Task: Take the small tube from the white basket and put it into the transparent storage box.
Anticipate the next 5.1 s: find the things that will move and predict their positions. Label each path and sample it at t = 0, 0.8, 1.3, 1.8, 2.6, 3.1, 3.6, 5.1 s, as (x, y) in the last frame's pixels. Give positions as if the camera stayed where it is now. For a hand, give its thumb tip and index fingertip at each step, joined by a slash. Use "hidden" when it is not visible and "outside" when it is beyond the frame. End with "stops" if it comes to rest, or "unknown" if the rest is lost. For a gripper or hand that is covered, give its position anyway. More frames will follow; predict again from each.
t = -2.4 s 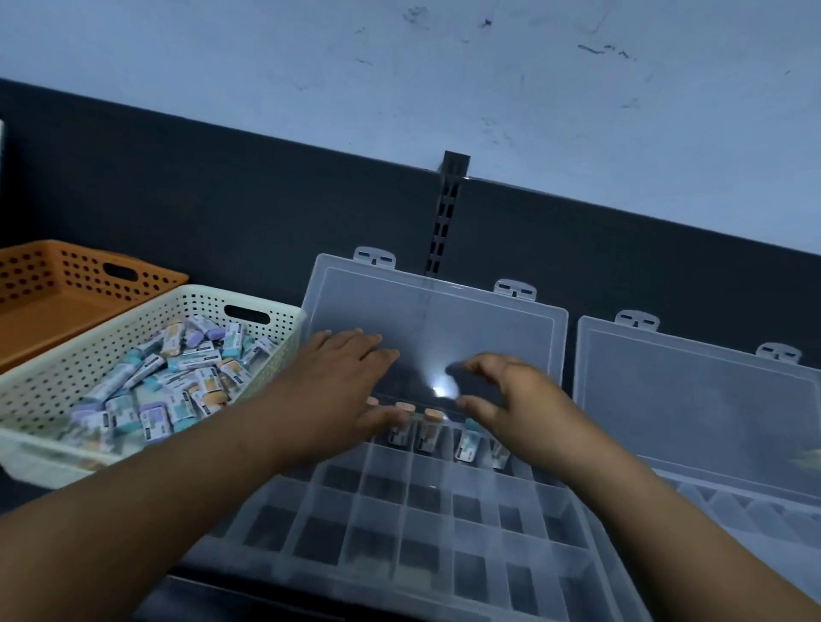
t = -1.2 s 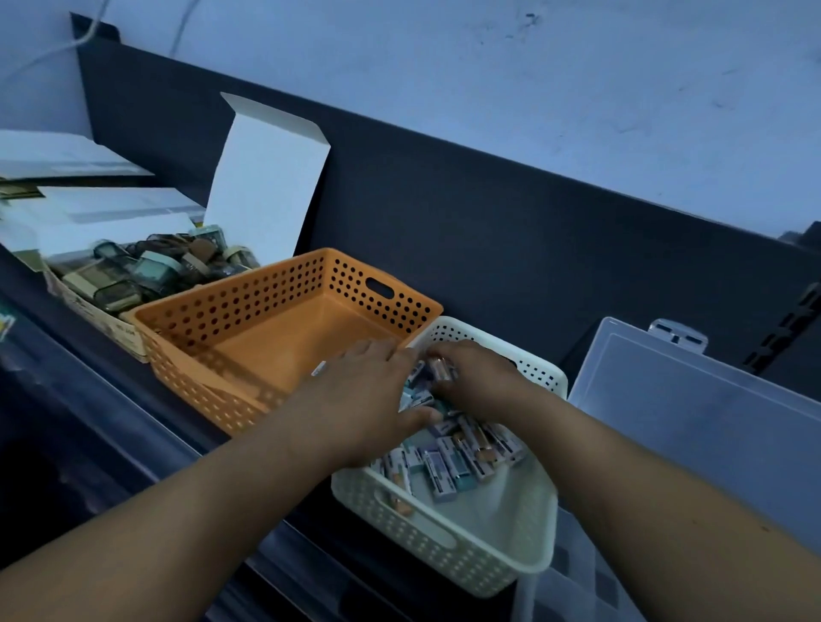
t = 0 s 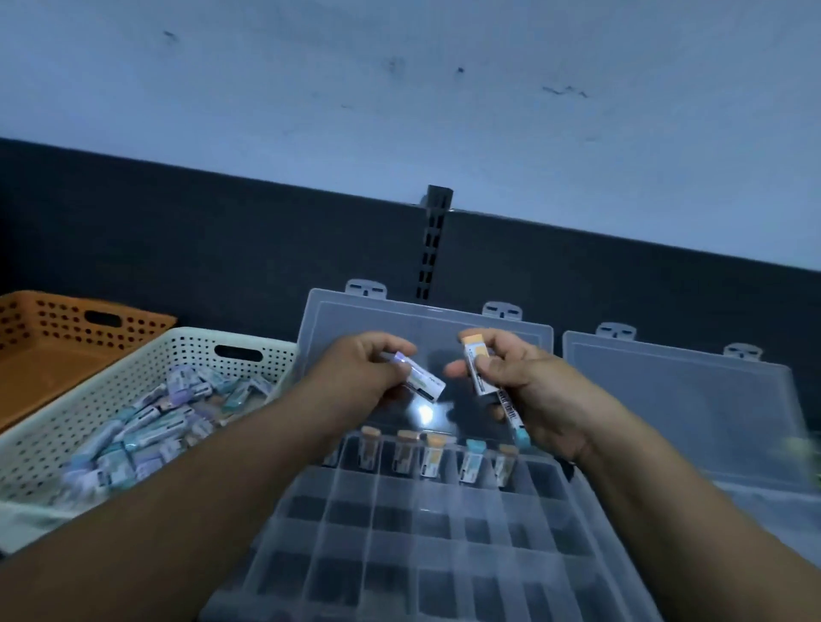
small tube with purple cap: (419, 377) (523, 444) (565, 472) (568, 523) stops
small tube with orange cap: (478, 363) (551, 469) hidden hidden (552, 474) stops
small tube with teal cap: (513, 418) (602, 456) (650, 476) (682, 495) (577, 421) (570, 458) (535, 507) hidden
left hand: (406, 370)/(418, 359) (529, 426)/(536, 426) (572, 458)/(579, 456) (586, 506)/(586, 498) (554, 416)/(554, 394) (542, 438)/(540, 403) (526, 551)/(488, 451) (71, 447)/(106, 365)
right hand: (470, 362)/(456, 348) (539, 455)/(546, 462) (576, 412)/(570, 408) (632, 401)/(603, 420) (568, 414)/(551, 404) (552, 441)/(538, 432) (520, 481)/(509, 472) (151, 464)/(160, 412)

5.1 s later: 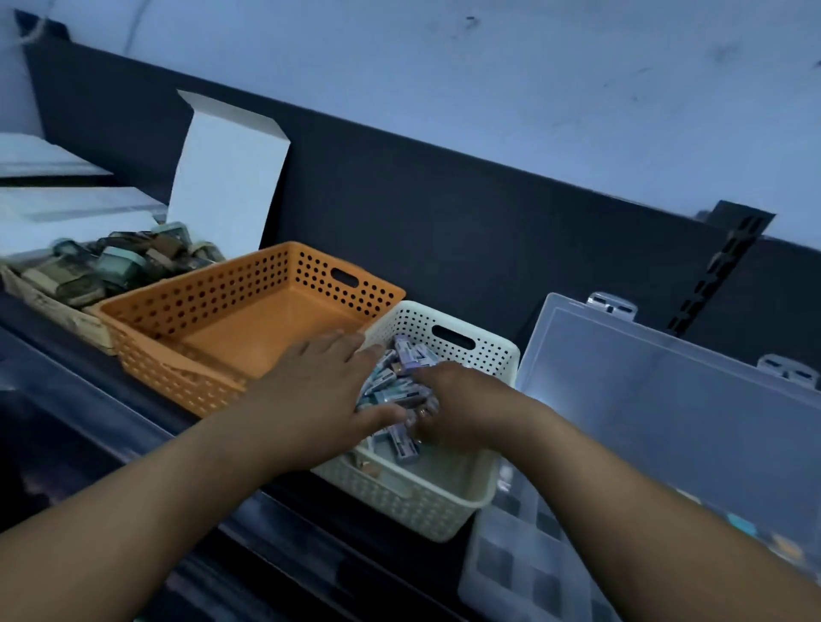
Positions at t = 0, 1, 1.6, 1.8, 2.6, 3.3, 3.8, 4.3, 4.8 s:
small tube with orange cap: hidden (471, 389) (656, 428) (762, 484) (739, 565) (706, 579) (707, 575) stops
small tube with orange cap: hidden (494, 365) (744, 445) (812, 460) (793, 608) (773, 614) (769, 606) (765, 598) (765, 598)
left hand: (412, 411)/(392, 331) (498, 417)/(478, 358) (638, 436)/(681, 426) (768, 499)/(797, 495) (746, 556)/(769, 565) (720, 571)/(720, 560) (646, 506)/(627, 392) (402, 398)/(406, 310) (397, 413)/(408, 330)
right hand: (404, 428)/(403, 380) (480, 380)/(486, 359) (733, 446)/(723, 420) (791, 465)/(793, 448) (795, 573)/(776, 570) (774, 590)/(753, 572) (655, 505)/(657, 417) (413, 409)/(427, 347) (382, 444)/(414, 437)

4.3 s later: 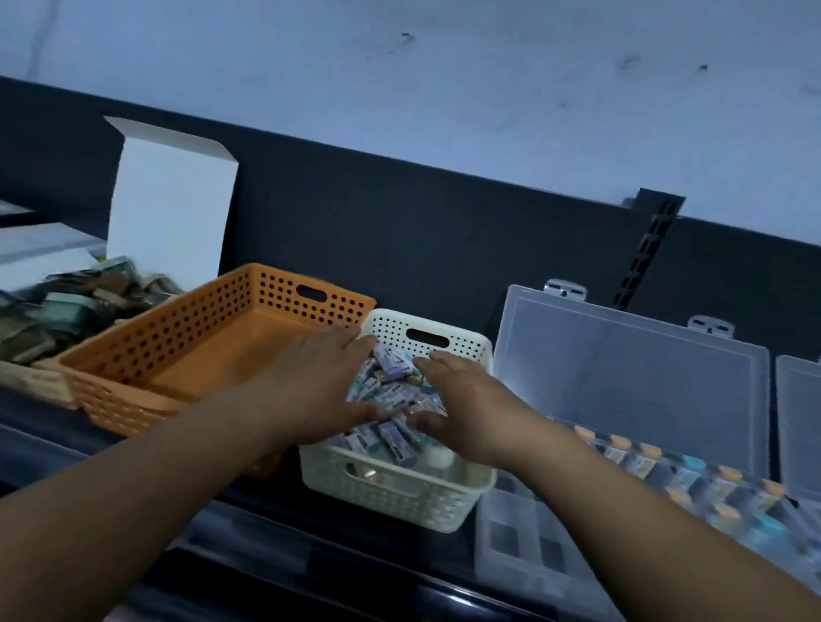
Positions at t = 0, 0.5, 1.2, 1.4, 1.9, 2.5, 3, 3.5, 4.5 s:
small tube with purple cap: hidden hidden hidden (390, 361) (495, 372) (646, 450) (604, 461) (590, 487) hidden
small tube with teal cap: hidden hidden hidden (414, 375) (560, 374) (719, 477) (651, 503) (664, 505) hidden
left hand: (395, 404)/(384, 319) (392, 419)/(388, 338) (394, 410)/(393, 337) (406, 374)/(407, 334) (492, 361)/(494, 353) (636, 431)/(646, 425) (605, 444)/(615, 449) (596, 469)/(598, 469) (405, 393)/(414, 379)
right hand: (406, 413)/(408, 352) (379, 451)/(408, 439) (393, 449)/(403, 446) (407, 402)/(393, 392) (543, 398)/(540, 381) (696, 467)/(706, 456) (632, 485)/(617, 477) (638, 462)/(627, 447) (437, 389)/(426, 369)

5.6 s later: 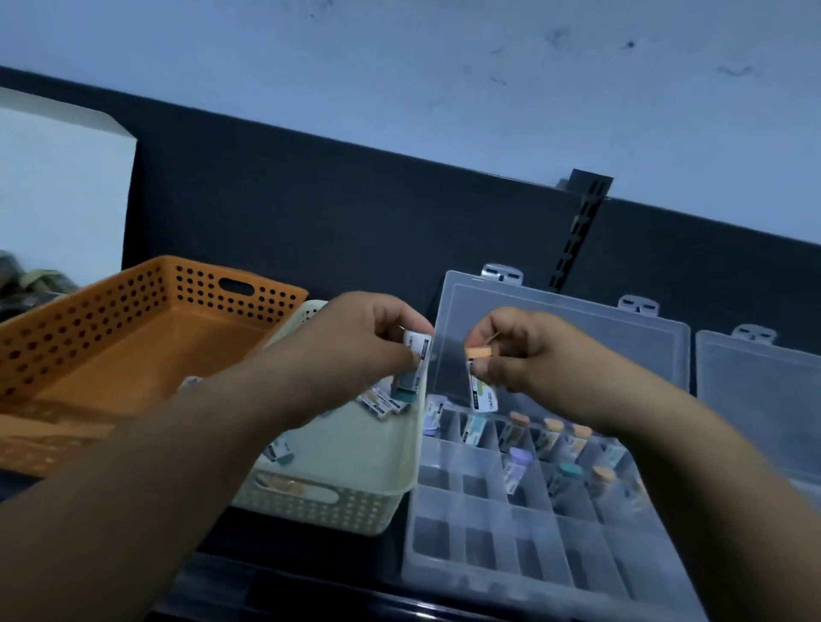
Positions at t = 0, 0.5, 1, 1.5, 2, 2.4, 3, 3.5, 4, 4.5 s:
small tube with teal cap: (410, 365) (458, 412) (450, 438) (433, 468) (441, 483) (441, 483) (441, 483) (435, 478) hidden hidden
small tube with orange cap: (481, 378) (489, 445) (479, 465) stops
left hand: (414, 359)/(436, 346) (468, 395)/(480, 396) (458, 427)/(474, 420) (452, 433)/(472, 427) (424, 396)/(439, 368) (363, 389)/(373, 364) (387, 407)/(396, 385) (384, 411)/(393, 385) (381, 414)/(441, 401) (386, 413)/(440, 409)
right hand: (470, 368)/(469, 363) (491, 436)/(498, 436) (487, 450)/(481, 451) (485, 455)/(481, 453) (458, 419)/(457, 404) (416, 439)/(416, 426) (430, 474)/(442, 452) (443, 453)/(412, 461) (473, 471)/(417, 475) (464, 484)/(433, 462)

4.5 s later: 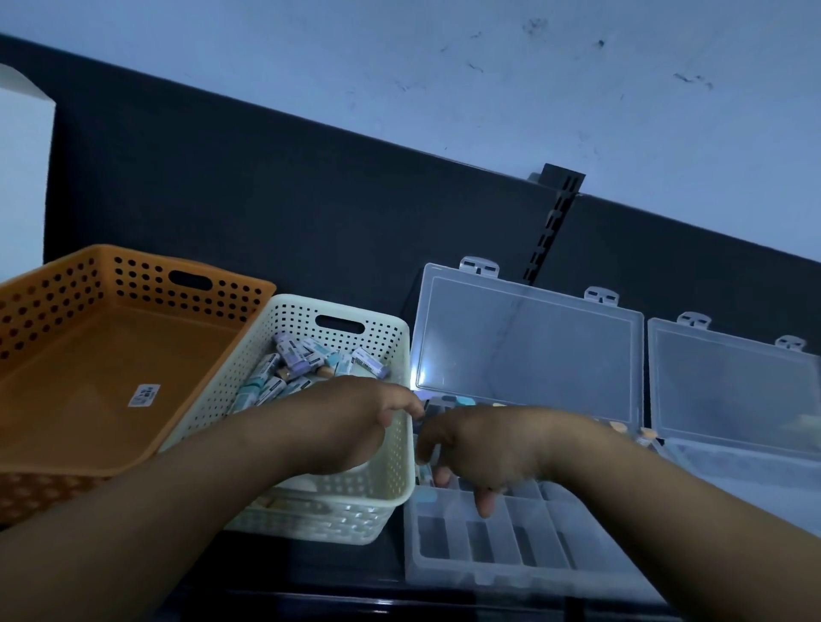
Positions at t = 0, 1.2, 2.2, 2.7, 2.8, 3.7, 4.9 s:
left hand: (376, 414)/(431, 407) (382, 424)/(426, 420) (384, 424)/(429, 414) (338, 384)/(370, 339) (310, 375)/(335, 320) (261, 392)/(276, 331) (572, 416)/(590, 420)
right hand: (458, 480)/(423, 459) (446, 442)/(426, 438) (433, 443)/(418, 429) (370, 369)/(366, 344) (341, 372)/(334, 348) (318, 403)/(329, 401) (630, 437)/(625, 444)

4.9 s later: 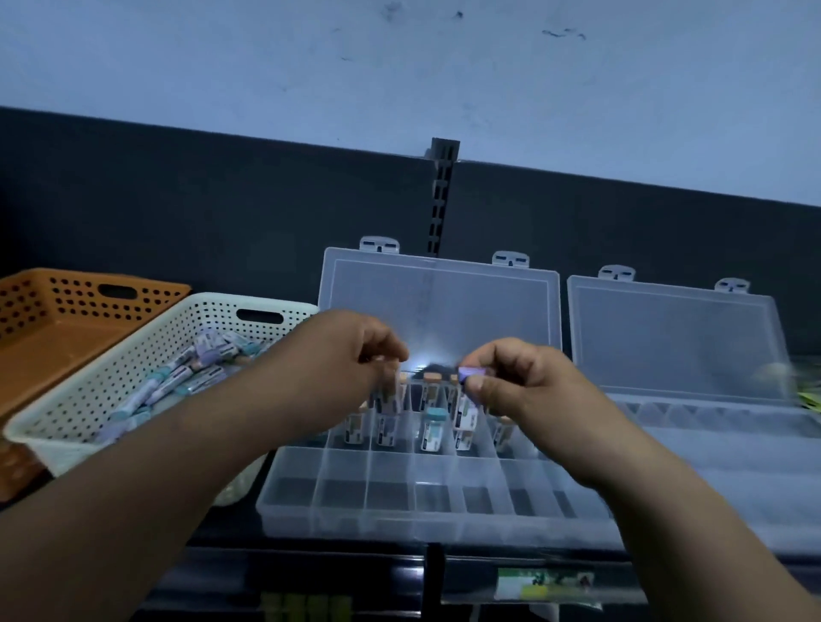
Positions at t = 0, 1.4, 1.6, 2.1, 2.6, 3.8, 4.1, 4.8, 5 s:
small tube with orange cap: (386, 385) (295, 472) (289, 478) (287, 468) (287, 468) (287, 468) (287, 468) hidden hidden
small tube with purple cap: (468, 395) (346, 467) (345, 466) (346, 465) (346, 465) (346, 465) (346, 465) hidden hidden
small tube with teal cap: hidden hidden hidden hidden hidden (271, 329) (354, 349) (393, 454) (399, 465)
small tube with orange cap: hidden hidden hidden hidden hidden (332, 323) (394, 349) (436, 451) (434, 461)
left hand: (400, 361)/(414, 362) (310, 431)/(329, 430) (311, 436)/(332, 416) (152, 369)/(169, 340) (89, 371)/(109, 344) (262, 348)/(236, 337) (357, 374)/(373, 349) (398, 436)/(418, 427) (408, 445)/(423, 438)
right hand: (462, 377)/(457, 384) (339, 452)/(345, 458) (337, 456)/(346, 452) (188, 384)/(187, 366) (120, 443)/(145, 413) (332, 308)/(342, 308) (377, 353)/(377, 322) (435, 441)/(439, 436) (435, 451)/(430, 453)

